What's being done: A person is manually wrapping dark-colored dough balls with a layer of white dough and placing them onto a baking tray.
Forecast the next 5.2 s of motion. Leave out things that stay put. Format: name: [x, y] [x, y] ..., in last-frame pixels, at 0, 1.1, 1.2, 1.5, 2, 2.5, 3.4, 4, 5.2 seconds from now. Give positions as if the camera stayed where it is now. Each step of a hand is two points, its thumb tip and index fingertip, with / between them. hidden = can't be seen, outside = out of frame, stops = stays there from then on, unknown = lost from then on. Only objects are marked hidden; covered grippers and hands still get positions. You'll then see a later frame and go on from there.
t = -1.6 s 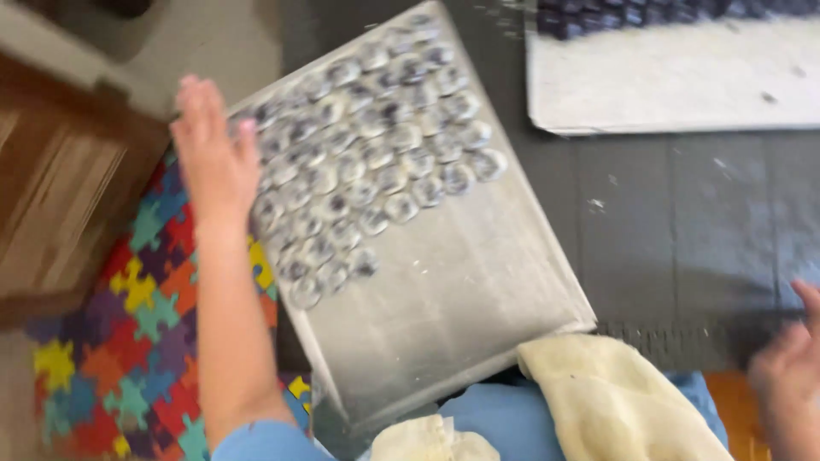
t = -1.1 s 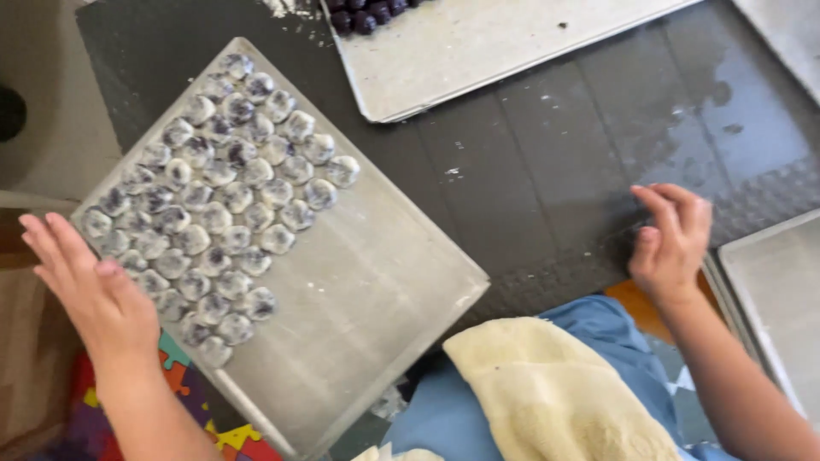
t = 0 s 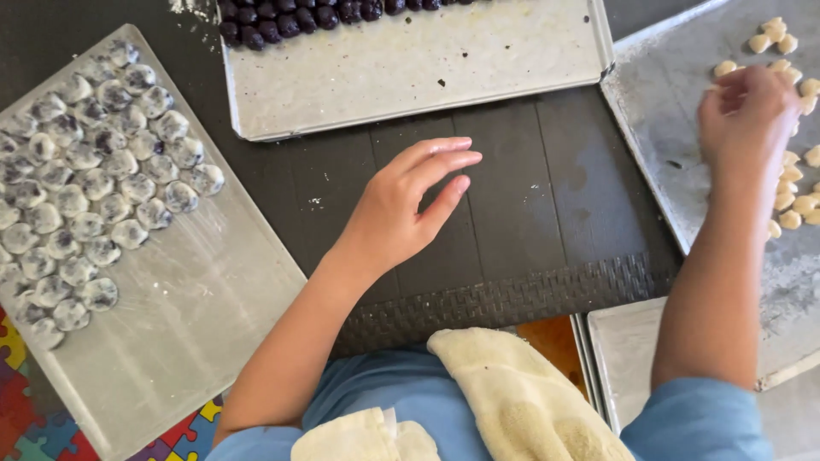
white dough piece: hidden [407, 206] [348, 184] [154, 14] hidden hidden [352, 206] [342, 208] [339, 215]
white dough piece: hidden [479, 200] [459, 192] [246, 36] outside outside [428, 199] [405, 216] [410, 214]
left hand: [461, 182]/[477, 160] [394, 208]/[400, 187] [331, 189]/[335, 168] [147, 14]/outside outside/[175, 5] outside [337, 210]/[350, 199] [334, 210]/[338, 204] [354, 209]/[355, 186]
right hand: [723, 95]/[719, 90] [482, 206]/[479, 189] [458, 202]/[454, 184] [234, 34]/[233, 24] outside outside [423, 212]/[424, 195] [398, 228]/[400, 215] [481, 212]/[485, 188]

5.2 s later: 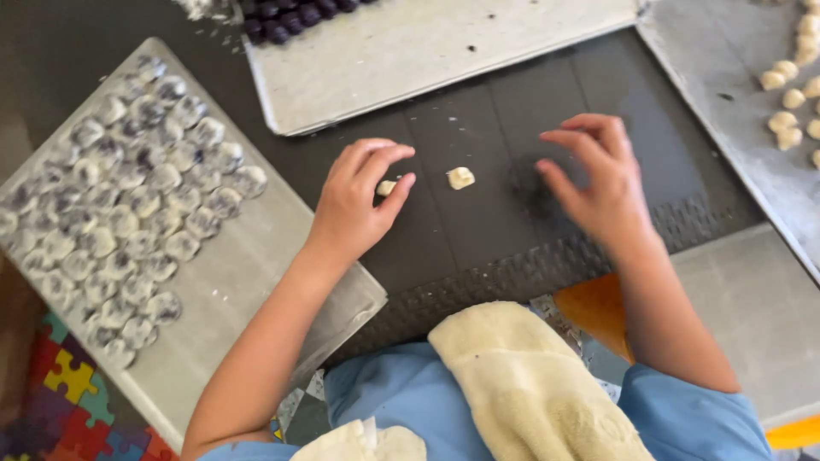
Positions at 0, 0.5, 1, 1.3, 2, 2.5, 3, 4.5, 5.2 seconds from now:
gray metal tray of white dough pieces: [756, 102] [756, 102] [756, 102] outside [718, 176] [696, 148] stops
white dough piece: hidden hidden hidden hidden hidden hidden [316, 15] [491, 172] [491, 172]
left hand: [414, 177]/[414, 152] [727, 45]/[725, 45] outside [718, 102]/[721, 99] [637, 197]/[656, 168] [672, 169]/[668, 170] outside [417, 133]/[421, 117] [676, 149]/[676, 146]
right hand: [541, 163]/[544, 137] [775, 85]/[777, 70] outside outside [634, 341]/[613, 347] [678, 182]/[674, 181] [300, 15]/[309, 8] [639, 150]/[634, 121] [697, 183]/[703, 181]

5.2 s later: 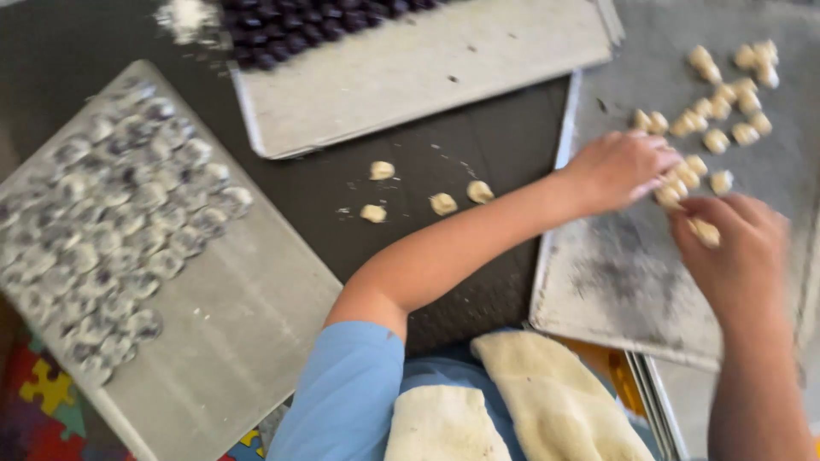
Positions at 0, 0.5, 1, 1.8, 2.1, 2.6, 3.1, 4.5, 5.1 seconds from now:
white dough piece: hidden [157, 16] [256, 64] [417, 142] [443, 155] [432, 155] stops
white dough piece: hidden [327, 90] [399, 110] [503, 139] [515, 155] stops
white dough piece: hidden hidden hidden hidden hidden [612, 181] [616, 165] hidden [201, 67]
white dough piece: hidden hidden hidden hidden hidden hidden [640, 153] hidden [338, 70]
left hand: [658, 176]/[658, 173] [148, 9]/[146, 5] [171, 5]/[175, 8] [395, 147]/[407, 136] [433, 162]/[438, 157] [536, 151]/[550, 154] [603, 159]/[611, 156] [177, 34]/[186, 35] [195, 83]/[195, 59]
right hand: [678, 209]/[684, 208] [320, 82]/[314, 71] outside [506, 139]/[496, 136] [516, 169]/[515, 155] [716, 135]/[698, 123] [640, 169]/[634, 150] [216, 23]/[208, 24] [323, 72]/[322, 69]

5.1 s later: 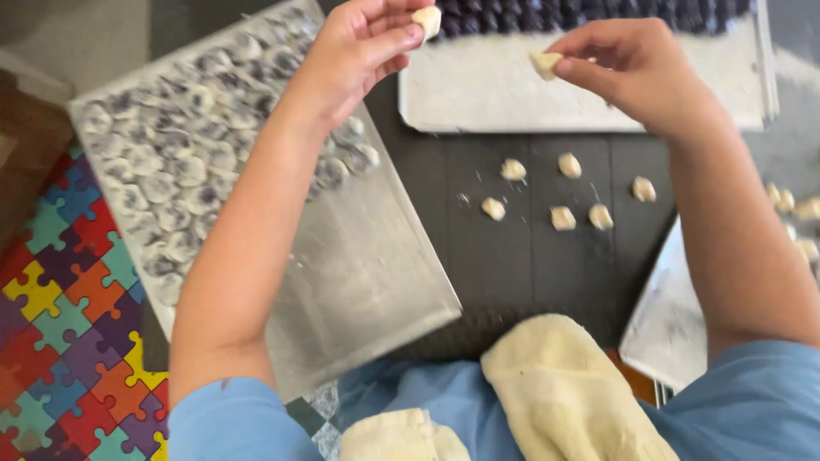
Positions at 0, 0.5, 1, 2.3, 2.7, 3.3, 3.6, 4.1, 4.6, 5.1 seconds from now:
white dough piece: [427, 20] [461, 170] hidden [449, 178] stops
white dough piece: [546, 64] [613, 175] [603, 181] stops
white dough piece: hidden hidden hidden outside outside outside outside [381, 14] [495, 265] [512, 251]
white dough piece: hidden hidden hidden [550, 83] outside outside outside [651, 167] [559, 267] [562, 269]
left hand: [419, 34]/[426, 11] [456, 173]/[469, 168] [542, 174]/[573, 152] outside outside outside outside [379, 11]/[375, 13] [497, 275]/[500, 269] [437, 129]/[440, 115]
right hand: [553, 62]/[547, 58] [625, 187]/[624, 181] unknown

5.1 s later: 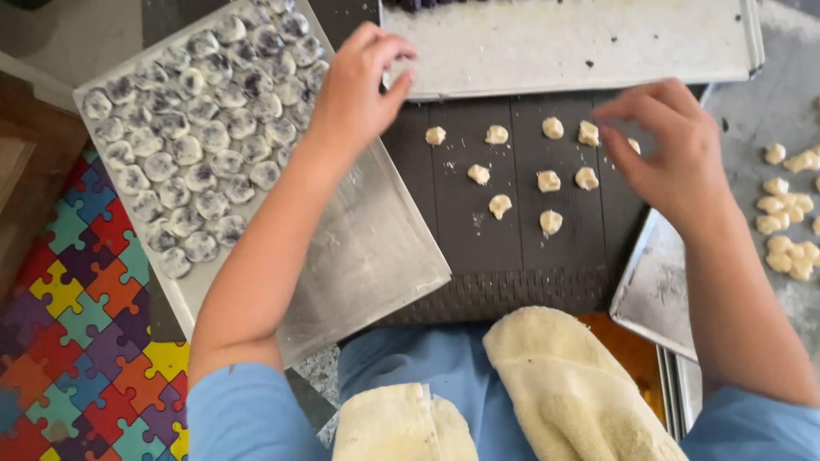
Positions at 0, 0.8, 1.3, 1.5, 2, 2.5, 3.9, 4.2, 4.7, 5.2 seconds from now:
dark purple dough ball: hidden outside [362, 68] [390, 94] [411, 111] [400, 126] [436, 135] stops
dark purple dough ball: hidden outside [527, 91] [532, 141] hidden hidden [498, 126] stops
dark purple dough ball: hidden hidden hidden hidden hidden hidden outside [362, 13] [424, 85] [477, 147]
dark purple dough ball: hidden hidden hidden hidden hidden hidden outside [541, 10] [549, 76] [555, 129]
left hand: [412, 77]/[414, 62] outside [346, 11]/[370, 68] [384, 46]/[391, 103] [405, 113]/[419, 93] [417, 128]/[434, 117] outside outside [478, 102]/[486, 142] [486, 164]/[496, 138]
right hand: [600, 125]/[592, 115] outside [535, 28]/[510, 93] [530, 79]/[523, 153] [542, 107]/[527, 118] [512, 129]/[513, 114] outside outside [672, 92]/[631, 146] [561, 134]/[565, 122]

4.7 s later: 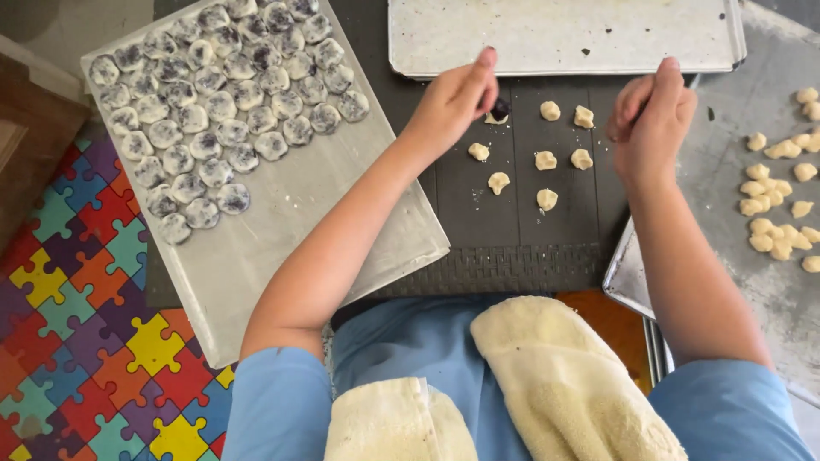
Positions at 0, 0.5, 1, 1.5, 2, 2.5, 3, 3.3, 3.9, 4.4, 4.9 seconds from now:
dark purple dough ball: [430, 62] [480, 125] [479, 157] stops
dark purple dough ball: [549, 60] [554, 113] stops
dark purple dough ball: hidden hidden hidden hidden outside [488, 56] [550, 129] [550, 141] [550, 162] stops
dark purple dough ball: hidden hidden hidden outside [599, 33] [667, 105] [586, 116] stops
dark purple dough ball: hidden hidden hidden hidden hidden hidden hidden hidden hidden outside [690, 96]
left hand: [486, 61]/[491, 109] [489, 137]/[499, 111] [482, 7]/outside outside outside [564, 64]/[566, 97] [562, 139]/[570, 123] [563, 169]/[563, 158] outside outside outside/[532, 62]
right hand: [666, 64]/[627, 118] [560, 114]/[564, 101] outside outside [616, 6]/[598, 6] [654, 100]/[636, 108] [584, 121]/[592, 107] [671, 39]/[674, 26] outside outside [721, 50]/[684, 109]

